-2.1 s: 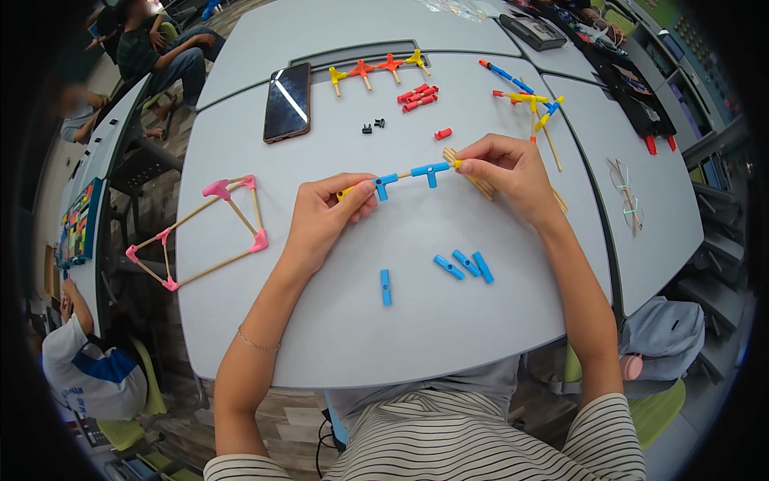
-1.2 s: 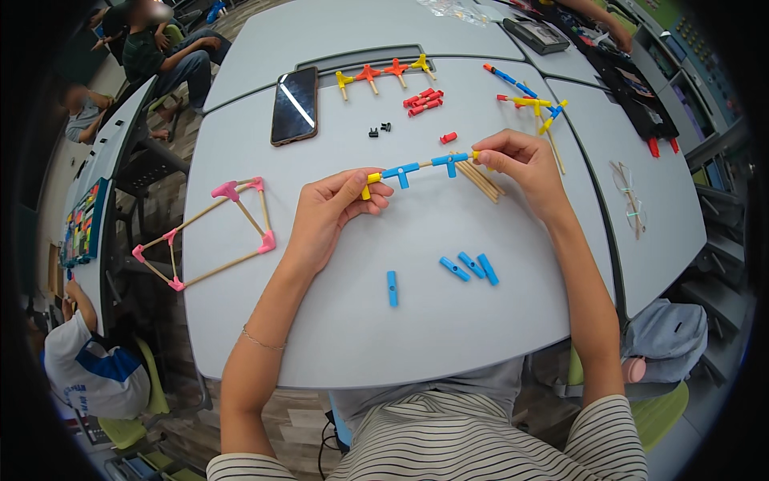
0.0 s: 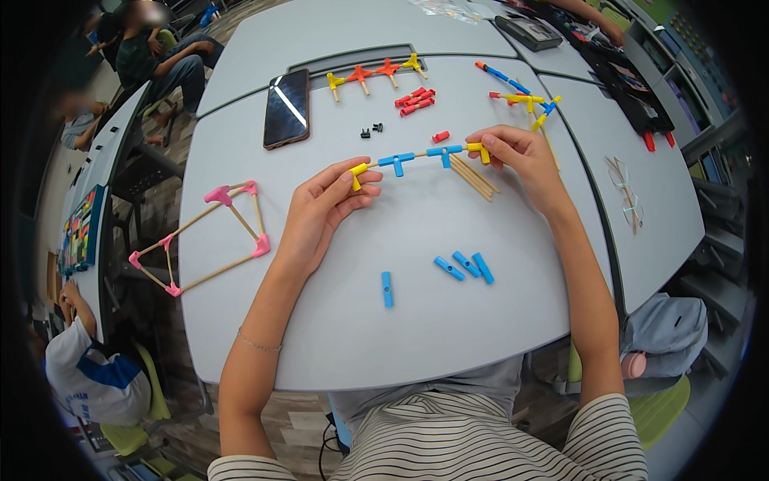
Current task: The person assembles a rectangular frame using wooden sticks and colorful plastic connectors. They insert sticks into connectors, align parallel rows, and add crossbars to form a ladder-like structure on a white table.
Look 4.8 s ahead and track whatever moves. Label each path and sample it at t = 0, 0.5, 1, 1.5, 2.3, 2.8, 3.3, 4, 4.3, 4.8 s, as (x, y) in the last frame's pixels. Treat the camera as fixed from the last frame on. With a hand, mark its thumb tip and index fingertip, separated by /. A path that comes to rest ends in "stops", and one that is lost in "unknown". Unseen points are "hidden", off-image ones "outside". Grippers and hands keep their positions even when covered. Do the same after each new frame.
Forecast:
wooden rod with blue T-connectors and yellow end: (421, 154) (416, 156) (426, 151) (431, 163) (436, 152) (434, 150) (432, 152) (436, 150) (431, 150) (427, 163)
yellow elbow connector: (357, 173) (361, 176) (367, 172) (378, 191) (375, 186) (372, 179) (367, 188) (366, 175) (369, 174) (372, 187)
left hand: (349, 169)/(367, 159) (355, 172)/(371, 160) (367, 192)/(370, 158) (366, 199)/(378, 178) (365, 185)/(374, 192) (364, 180)/(377, 182) (358, 182)/(358, 190) (368, 191)/(369, 166) (369, 187)/(373, 166) (367, 186)/(374, 179)
right hand: (480, 138)/(468, 142) (479, 138)/(464, 133) (486, 133)/(470, 133) (486, 135)/(472, 137) (493, 126)/(480, 126) (492, 127)/(477, 128) (491, 129)/(476, 130) (495, 129)/(481, 129) (489, 130)/(476, 130) (470, 148)/(460, 147)

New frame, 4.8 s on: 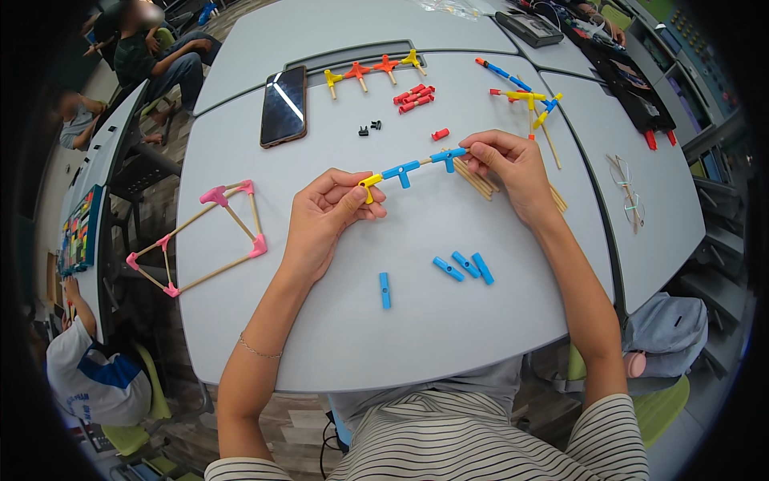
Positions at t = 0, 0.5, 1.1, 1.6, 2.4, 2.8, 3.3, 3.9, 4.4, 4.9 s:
wooden rod with blue T-connectors and yellow end: (425, 161) (415, 157) (416, 167) (414, 162) (408, 198) (407, 199) (411, 190) (426, 176) (419, 178) (409, 171)
yellow elbow connector: (369, 185) (357, 175) (360, 181) (354, 179) (350, 213) (351, 216) (352, 218) (366, 192) (362, 192) (350, 187)
left hand: (364, 185)/(371, 177) (354, 178)/(361, 168) (359, 185)/(367, 172) (345, 168)/(367, 169) (384, 209)/(387, 199) (385, 212)/(387, 202) (370, 184)/(387, 192) (355, 172)/(379, 194) (354, 170)/(380, 180) (331, 155)/(372, 175)
right hand: (469, 145)/(459, 144) (467, 142)/(456, 142) (467, 147)/(456, 154) (471, 138)/(454, 145) (427, 199)/(425, 194) (425, 196)/(425, 199) (433, 186)/(432, 192) (446, 173)/(441, 175) (471, 132)/(442, 168) (495, 112)/(451, 150)

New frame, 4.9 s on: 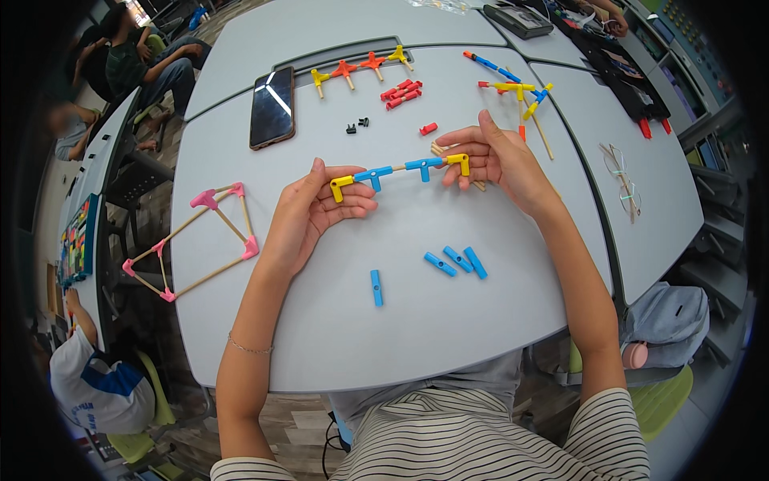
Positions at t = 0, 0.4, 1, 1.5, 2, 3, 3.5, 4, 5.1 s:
wooden rod with blue T-connectors and yellow end: (399, 167) (399, 166) (400, 168) (403, 167) (401, 168) (387, 180) (387, 180) (360, 169) (363, 183)
yellow elbow connector: (339, 185) (339, 186) (341, 186) (343, 187) (344, 186) (336, 193) (333, 196) (311, 205) (332, 232)
wooden stick: hidden hidden hidden hidden hidden (466, 157) (456, 135) (441, 159) (439, 154)
left hand: (319, 155)/(362, 172) (317, 156)/(361, 173) (322, 161)/(362, 172) (332, 169)/(362, 172) (338, 170)/(361, 172) (347, 185)/(345, 179) (436, 175)/(438, 158) (403, 143)/(411, 130) (398, 137)/(399, 127)
right hand: (482, 104)/(440, 144) (477, 109)/(440, 143) (474, 113)/(441, 144) (465, 123)/(442, 146) (462, 126)/(440, 149) (472, 158)/(476, 155) (464, 140)/(461, 139) (444, 164)/(439, 170) (478, 128)/(485, 133)

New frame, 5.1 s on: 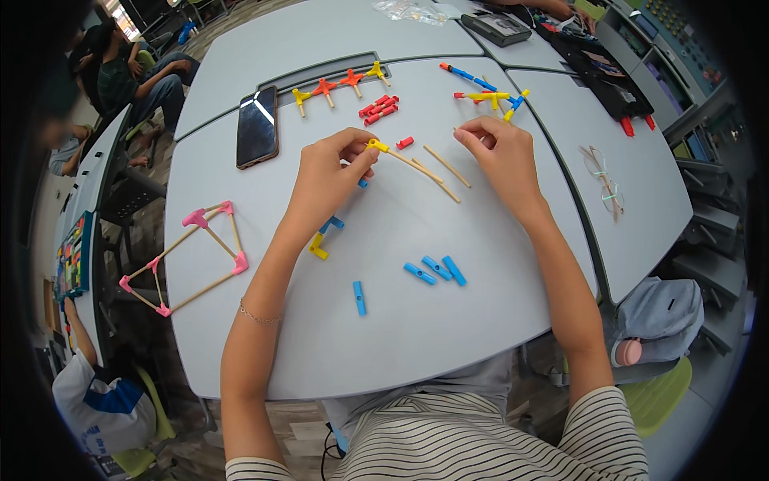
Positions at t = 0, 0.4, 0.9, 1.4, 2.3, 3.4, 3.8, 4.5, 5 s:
wooden rod with blue T-connectors and yellow end: (345, 198) (345, 201) (342, 201) (346, 204) (340, 198) (354, 198) (363, 201) (340, 186) (339, 181)
yellow elbow connector: (317, 247) (320, 249) (316, 247) (315, 248) (313, 245) (335, 250) (339, 254) (329, 241) (339, 237)
wooden stick: (416, 167) (417, 174) (415, 174) (421, 178) (414, 176) (421, 162) (434, 170) (393, 139) (388, 130)
wooden stick: (469, 142) (464, 144) (389, 205) (393, 209) (391, 206) (398, 192) (407, 197) (390, 176) (386, 163)
wooden stick: (447, 166) (447, 166) (447, 166) (447, 166) (443, 160) (381, 230) (388, 236) (381, 217) (386, 204)
left hand: (375, 153)/(377, 143) (372, 162)/(377, 149) (374, 161)/(383, 152) (382, 159)/(401, 149) (372, 151)/(395, 147) (375, 144)/(398, 141) (386, 146)/(409, 139) (351, 133)/(375, 130) (341, 130)/(363, 127)
right hand: (453, 140)/(461, 143) (465, 146)/(473, 148) (395, 212)/(398, 210) (390, 207)/(398, 211) (449, 159)/(458, 155) (381, 234)/(384, 232) (381, 230)/(380, 235) (445, 165)/(453, 165) (438, 188)/(446, 187)

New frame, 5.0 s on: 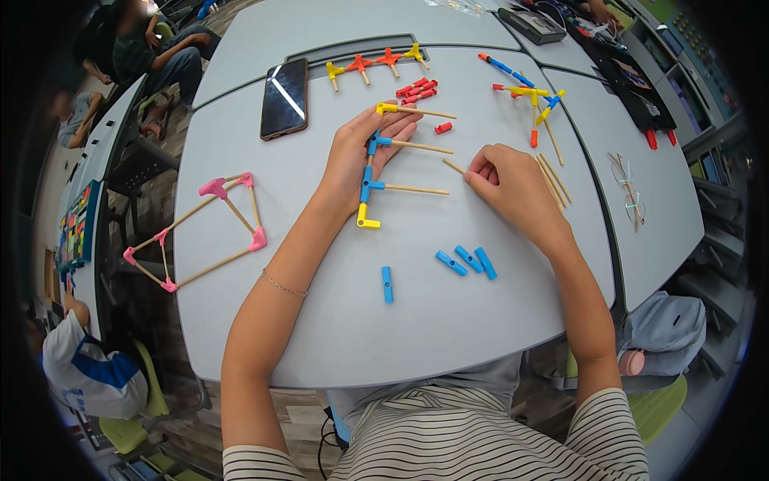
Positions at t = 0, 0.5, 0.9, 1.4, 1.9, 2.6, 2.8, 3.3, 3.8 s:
wooden rod with blue T-connectors and yellow end: (370, 161) (371, 161) (370, 160) (373, 164) (378, 166) (400, 151) (400, 151) (398, 153) (386, 146)
yellow elbow connector: (365, 219) (367, 219) (368, 218) (373, 221) (376, 226) (394, 208) (389, 209) (390, 212) (381, 204)
wooden stick: (427, 113) (426, 111) (423, 108) (423, 109) (430, 108) (453, 99) (459, 96) (457, 96) (441, 85)
wooden stick: (422, 147) (422, 145) (422, 143) (423, 143) (430, 143) (451, 132) (454, 133) (452, 134) (439, 122)
wooden stick: (417, 189) (415, 187) (417, 185) (423, 186) (429, 189) (448, 176) (446, 180) (445, 180) (433, 170)
wooden stick: (464, 173) (416, 217) (416, 221) (418, 224) (422, 232) (438, 215) (434, 218) (432, 219) (424, 210)
left hand: (378, 108)/(399, 108) (377, 109)/(399, 108) (374, 109)/(398, 107) (377, 113)/(398, 109) (382, 115)/(403, 111) (393, 115)/(415, 115) (400, 121)/(418, 113) (400, 125)/(416, 113) (385, 119)/(403, 110)
right hand: (472, 177)/(480, 177) (430, 221)/(426, 209) (419, 227)/(413, 218) (411, 233)/(403, 223) (397, 234)/(404, 228) (410, 220)/(424, 215) (410, 216)/(420, 210) (408, 210)/(418, 207) (419, 212)/(433, 232)

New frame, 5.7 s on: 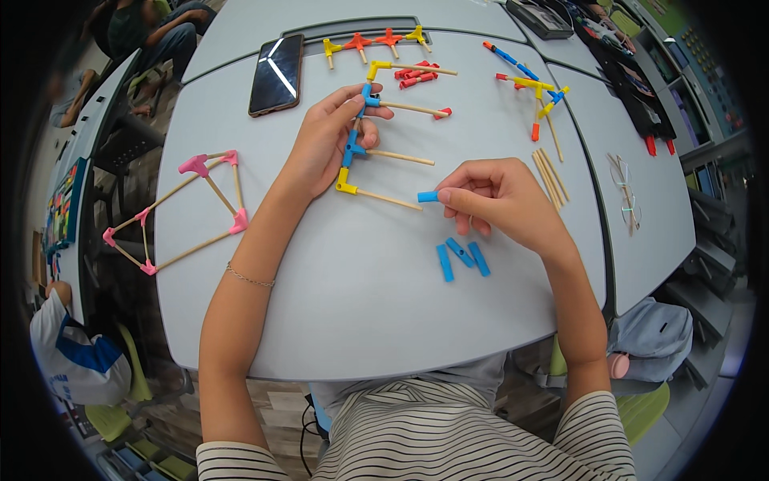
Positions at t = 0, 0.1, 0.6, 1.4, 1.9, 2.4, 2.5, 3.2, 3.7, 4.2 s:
wooden rod with blue T-connectors and yellow end: (358, 124) (350, 120) (342, 116) (341, 119) (337, 133) (338, 158) (339, 159) (341, 161) (346, 166) (347, 169)
yellow elbow connector: (345, 184) (342, 180) (340, 174) (344, 179) (329, 193) (322, 220) hidden hidden hidden hidden
wooden stick: (424, 69) (414, 61) (397, 52) (393, 55) (401, 75) (409, 123) (411, 123) (412, 127) (419, 127) (419, 130)
wooden stick: (415, 108) (406, 101) (395, 90) (392, 93) (392, 115) (393, 156) (393, 158) (393, 160) (402, 162) (403, 165)
wooden stick: (400, 156) (397, 147) (392, 137) (390, 141) (381, 162) (370, 197) (370, 197) (373, 202) (387, 205) (382, 206)
wooden stick: (389, 200) (388, 190) (385, 181) (385, 181) (371, 201) (350, 232) (350, 233) (354, 239) (369, 244) (372, 247)
blue straight connector: (435, 196) (439, 193) (434, 180) (429, 178) (416, 208) (391, 249) (392, 250) (388, 253) (404, 257) (407, 260)
blue straight connector: (445, 263) (445, 263) (445, 263) (445, 263) (445, 263) (450, 243) (451, 239) (445, 231) (433, 220) (422, 219)
left hand: (364, 97)/(382, 90) (355, 92)/(371, 83) (346, 87)/(357, 79) (341, 91)/(352, 80) (341, 104)/(354, 93) (347, 140)/(349, 118) (351, 145)/(353, 123) (377, 215)/(383, 202) (391, 216)/(394, 207) (393, 215)/(394, 208)
right hand: (444, 198)/(440, 201) (444, 193)/(444, 199) (437, 175)/(438, 186) (427, 171)/(424, 179) (436, 187)/(457, 191) (436, 270)/(458, 254) (444, 261)/(461, 244) (456, 238)/(460, 222) (442, 230)/(448, 217) (432, 229)/(435, 218)

